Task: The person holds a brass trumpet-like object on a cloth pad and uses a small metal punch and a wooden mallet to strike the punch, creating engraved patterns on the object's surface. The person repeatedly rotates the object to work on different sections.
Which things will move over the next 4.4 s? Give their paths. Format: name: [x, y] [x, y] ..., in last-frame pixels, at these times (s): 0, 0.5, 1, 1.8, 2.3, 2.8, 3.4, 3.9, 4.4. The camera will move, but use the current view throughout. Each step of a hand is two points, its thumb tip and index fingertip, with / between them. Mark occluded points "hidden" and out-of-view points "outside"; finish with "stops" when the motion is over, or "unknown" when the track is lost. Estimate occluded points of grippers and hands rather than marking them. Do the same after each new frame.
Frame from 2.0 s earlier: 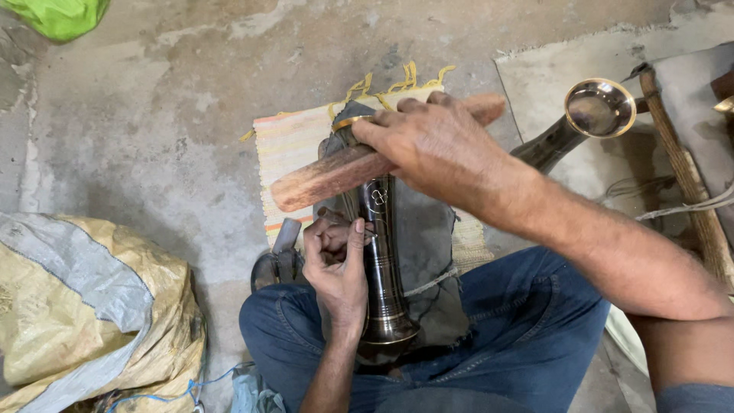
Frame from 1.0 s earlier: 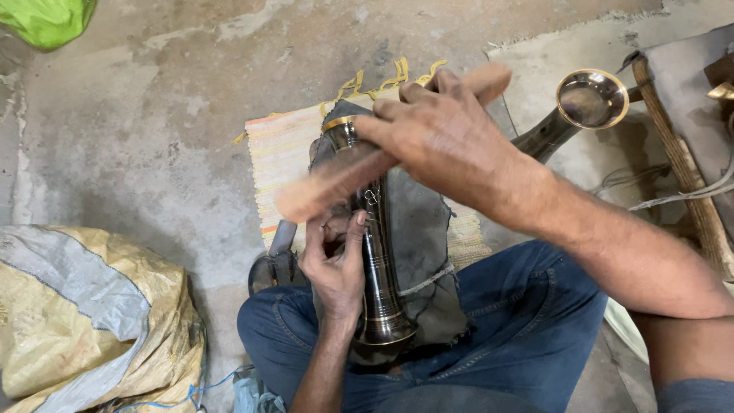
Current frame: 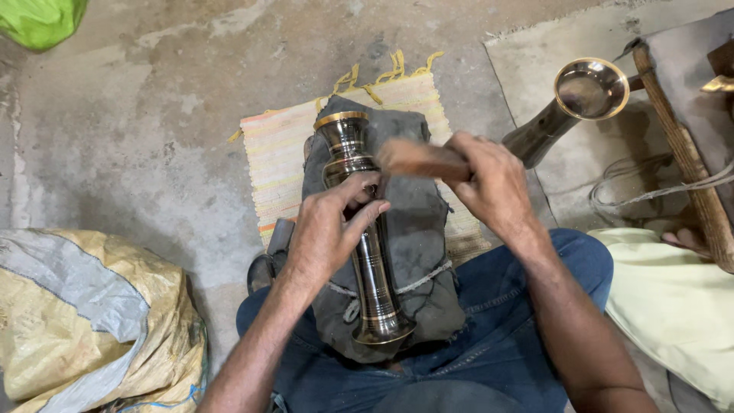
wooden mallet stick: [445, 164] [467, 169] [451, 207] [468, 190] [452, 207] [461, 166] [387, 141] [380, 135] [394, 128]
small metal punch: [380, 188] [396, 193] [401, 210] [384, 188] [395, 212] [383, 192] [331, 210] [332, 202] [334, 213]
left hand: [384, 208]/[374, 177] [393, 217]/[393, 186] [394, 226]/[404, 195] [380, 214]/[382, 183] [387, 229]/[399, 203] [375, 216]/[376, 186] [343, 216]/[326, 193] [348, 216]/[332, 196] [349, 222]/[330, 202]
right hand: [439, 171]/[452, 153] [444, 191]/[455, 179] [446, 195]/[461, 195] [452, 195]/[467, 174] [454, 189]/[466, 187] [454, 177]/[461, 157] [391, 152]/[366, 123] [399, 147]/[370, 120] [399, 138]/[371, 110]

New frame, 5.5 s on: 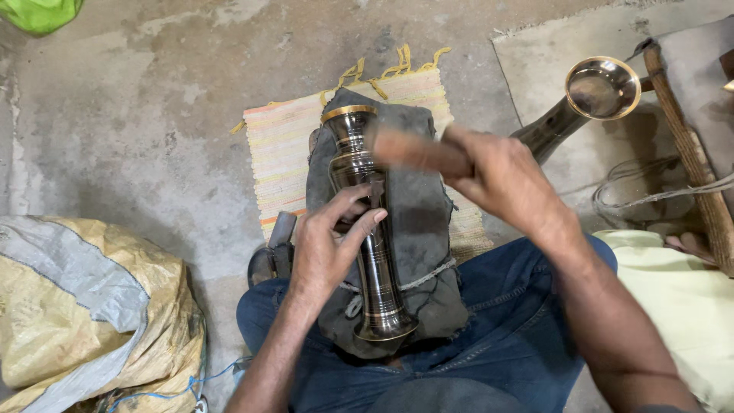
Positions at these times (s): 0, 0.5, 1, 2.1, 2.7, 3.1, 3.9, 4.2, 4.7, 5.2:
wooden mallet stick: [438, 156] [461, 235] [511, 212] [469, 206] [447, 167] [407, 143] [334, 164] [384, 163] [474, 178] [499, 206]
small metal punch: [375, 197] [411, 220] [413, 231] [405, 217] [365, 207] [341, 212] [326, 240] [343, 216] [395, 204] [401, 220]
left hand: [381, 218]/[370, 189] [400, 236]/[411, 207] [398, 239]/[412, 215] [392, 237]/[403, 210] [374, 225]/[369, 196] [355, 218]/[347, 200] [344, 234]/[330, 240] [361, 218]/[348, 209] [387, 226]/[395, 199] [388, 235]/[398, 210]
right hand: [451, 176]/[456, 152] [449, 211]/[461, 209] [472, 203]/[485, 207] [464, 183]/[476, 186] [453, 171]/[449, 149] [400, 151]/[389, 135] [346, 166]/[306, 148] [395, 177]/[375, 140] [454, 181]/[468, 169] [465, 186]/[485, 184]

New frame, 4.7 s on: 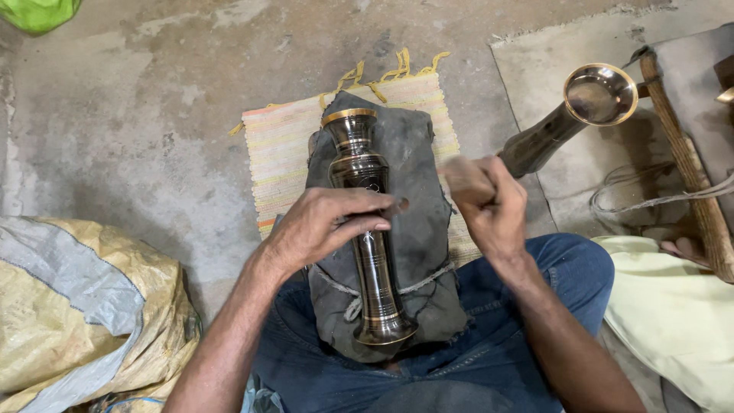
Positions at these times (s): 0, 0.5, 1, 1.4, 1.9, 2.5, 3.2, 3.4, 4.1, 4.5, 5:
wooden mallet stick: [470, 184] [494, 211] [430, 165] [402, 156] [370, 135] [337, 141] [396, 144] [384, 136] [418, 138] [444, 143] [451, 190]
small metal punch: [392, 209] [398, 225] [363, 201] [348, 203] [328, 205] [318, 221] [340, 211] [342, 208] [361, 193] [385, 185] [404, 196]
left hand: [384, 231]/[392, 204] [385, 240]/[395, 215] [365, 222]/[366, 199] [354, 217]/[347, 197] [339, 211]/[331, 195] [334, 220]/[322, 220] [355, 212]/[339, 209] [359, 215]/[341, 209] [374, 208]/[358, 190] [389, 208]/[379, 180] [401, 217]/[399, 192]
right hand: [450, 186]/[464, 174] [461, 191]/[480, 189] [438, 174]/[440, 147] [408, 164]/[397, 132] [374, 152]/[354, 118] [346, 147]/[323, 128] [406, 151]/[378, 122] [402, 149]/[387, 118] [436, 157]/[431, 126] [449, 178]/[455, 149] [451, 191]/[464, 179]

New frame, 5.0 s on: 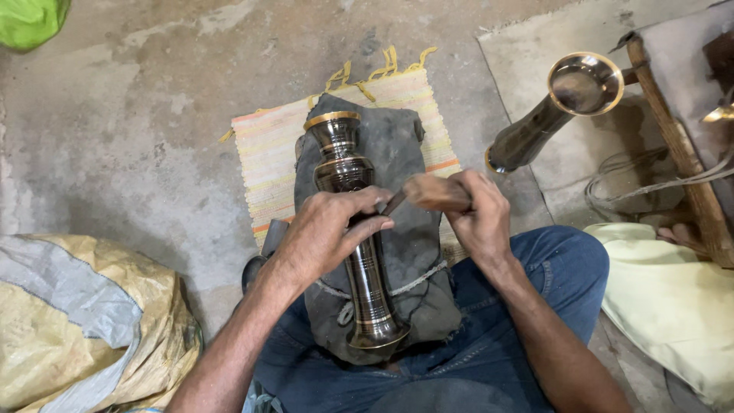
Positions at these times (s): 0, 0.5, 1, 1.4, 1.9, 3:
wooden mallet stick: [442, 194] [489, 200] [425, 187] [391, 169] [392, 171] [347, 107]
small metal punch: [392, 204] [406, 221] [271, 194] [288, 178] [298, 183] [302, 200]
left hand: [389, 226]/[387, 199] [395, 241]/[401, 217] [291, 184]/[300, 173] [297, 193]/[302, 185] [303, 194]/[297, 185] [322, 194]/[301, 185]
right hand: [442, 194]/[454, 182] [450, 204]/[460, 203] [401, 212]/[421, 176] [374, 207]/[379, 164] [382, 200]/[386, 160] [337, 118]/[308, 89]

